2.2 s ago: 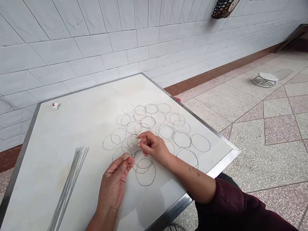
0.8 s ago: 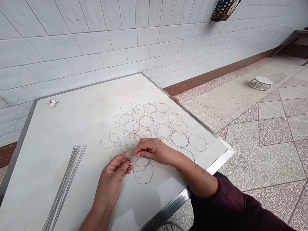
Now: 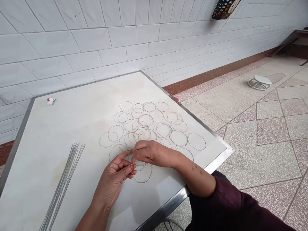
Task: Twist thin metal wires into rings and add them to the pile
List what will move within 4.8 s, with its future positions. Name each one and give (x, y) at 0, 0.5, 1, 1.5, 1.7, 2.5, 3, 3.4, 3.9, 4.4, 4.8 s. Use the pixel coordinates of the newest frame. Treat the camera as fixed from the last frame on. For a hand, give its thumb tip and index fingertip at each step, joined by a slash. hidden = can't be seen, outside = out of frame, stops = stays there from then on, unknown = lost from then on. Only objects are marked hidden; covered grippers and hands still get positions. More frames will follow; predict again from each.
thin metal wire ring: (144, 166) (144, 167) (142, 168) (141, 169) (141, 169) (141, 168) (137, 166) (135, 163) (130, 164) (130, 163) (133, 165)
left hand: (133, 163)/(133, 152) (135, 165)/(133, 152) (131, 162)/(129, 148) (130, 160)/(128, 148) (131, 162)/(128, 148) (129, 164)/(129, 149) (127, 164)/(124, 146) (127, 160)/(122, 146) (122, 157)/(118, 145) (123, 159)/(118, 147) (125, 158)/(124, 146)
right hand: (136, 160)/(133, 165) (134, 165)/(133, 170) (134, 166)/(133, 167) (134, 164)/(133, 166) (134, 165)/(134, 168) (133, 161)/(131, 163) (134, 155)/(132, 157) (135, 153)/(132, 156) (134, 151)/(131, 152) (134, 152)/(131, 156) (134, 152)/(131, 155)

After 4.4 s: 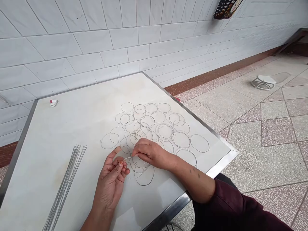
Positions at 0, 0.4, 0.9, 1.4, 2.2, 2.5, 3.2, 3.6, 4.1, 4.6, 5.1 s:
thin metal wire ring: (132, 166) (135, 168) (134, 168) (134, 168) (138, 173) (139, 174) (141, 175) (139, 171) (142, 171) (142, 171) (138, 162)
left hand: (125, 161)/(120, 149) (127, 161)/(125, 149) (128, 161)/(126, 149) (128, 161)/(125, 148) (132, 162)/(132, 152) (134, 166)/(135, 155) (137, 167)/(137, 154) (132, 166)/(129, 149) (133, 167)/(132, 151) (133, 168)/(134, 152) (129, 164)/(123, 146)
right hand: (136, 155)/(133, 158) (136, 154)/(133, 157) (134, 158)/(134, 160) (134, 157)/(134, 159) (133, 166)/(134, 164) (134, 169)/(135, 168) (137, 169)/(134, 169) (136, 163)/(134, 162) (135, 163)/(131, 165) (135, 163)/(132, 166) (135, 159)/(132, 154)

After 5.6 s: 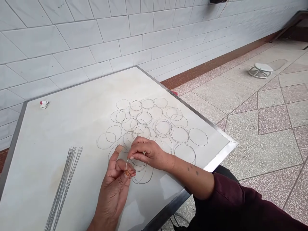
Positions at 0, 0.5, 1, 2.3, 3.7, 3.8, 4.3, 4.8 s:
thin metal wire ring: (137, 167) (125, 161) (122, 156) (140, 222) outside outside outside outside
left hand: (128, 168)/(119, 147) (117, 166)/(105, 148) (114, 163)/(105, 148) outside/(113, 213) outside outside outside outside
right hand: (130, 158)/(129, 159) (132, 146)/(133, 149) (128, 165)/(130, 160) outside outside outside outside/(149, 200) outside/(162, 182)

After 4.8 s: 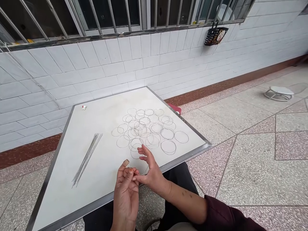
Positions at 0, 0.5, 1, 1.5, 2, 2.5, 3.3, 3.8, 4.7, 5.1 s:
thin metal wire ring: (137, 163) (140, 164) (141, 172) (140, 176) (142, 177) (142, 184) (139, 185) (135, 184) (135, 186) (130, 173)
left hand: (132, 169)/(126, 161) (132, 170)/(127, 161) (133, 173)/(127, 162) (131, 177)/(127, 164) (131, 179)/(128, 167) (134, 183)/(129, 166) (132, 178)/(127, 163) (127, 175)/(126, 164) (129, 180)/(127, 166) (126, 173)/(125, 162)
right hand: (130, 180)/(143, 145) (133, 192)/(142, 147) (134, 198)/(140, 153) (134, 201)/(138, 158) (138, 180)/(133, 170) (134, 185)/(134, 187) (136, 182)/(134, 181) (138, 173)/(137, 176) (140, 172)/(136, 175) (138, 165)/(135, 168)

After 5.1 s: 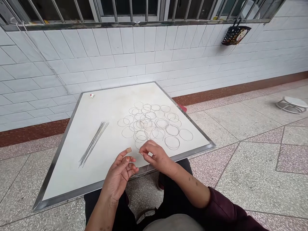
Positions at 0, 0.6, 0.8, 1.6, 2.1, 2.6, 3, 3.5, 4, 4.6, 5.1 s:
thin metal wire ring: (136, 159) (132, 147) (126, 148) (129, 148) (130, 147) (129, 147) (126, 145) (130, 139) (128, 133) (131, 134) (132, 136)
left hand: (132, 158)/(130, 149) (124, 152)/(122, 148) (128, 153)/(120, 143) (134, 152)/(124, 139) (134, 151)/(124, 138) (133, 150)/(125, 138) (130, 145)/(122, 134) (128, 131)/(129, 132) (125, 126)/(126, 127) (128, 128)/(130, 131) (129, 129)/(131, 132)
right hand: (143, 153)/(141, 155) (139, 140)/(136, 141) (133, 140)/(131, 141) (132, 139)/(130, 140) (134, 138)/(130, 138) (133, 139)/(132, 140) (133, 136)/(132, 139) (131, 133)/(131, 135) (132, 129)/(132, 129) (133, 130)/(132, 131) (133, 131)/(130, 130)

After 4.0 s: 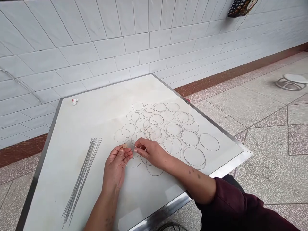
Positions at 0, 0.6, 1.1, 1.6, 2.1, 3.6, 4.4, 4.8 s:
thin metal wire ring: (132, 157) (136, 157) (137, 160) (139, 163) (140, 164) stops
left hand: (125, 147)/(126, 146) (130, 149)/(133, 152) (132, 152)/(135, 154) (132, 156)/(134, 158) (135, 158)/(135, 161) (137, 159)/(135, 161) (136, 156)/(137, 161) (136, 156)/(137, 162)
right hand: (135, 149)/(136, 148) (138, 148)/(136, 150) (138, 150)/(132, 149) (137, 152)/(133, 155) (136, 154)/(133, 156) (139, 152)/(134, 155) (138, 154)/(136, 156) (137, 157)/(136, 158)

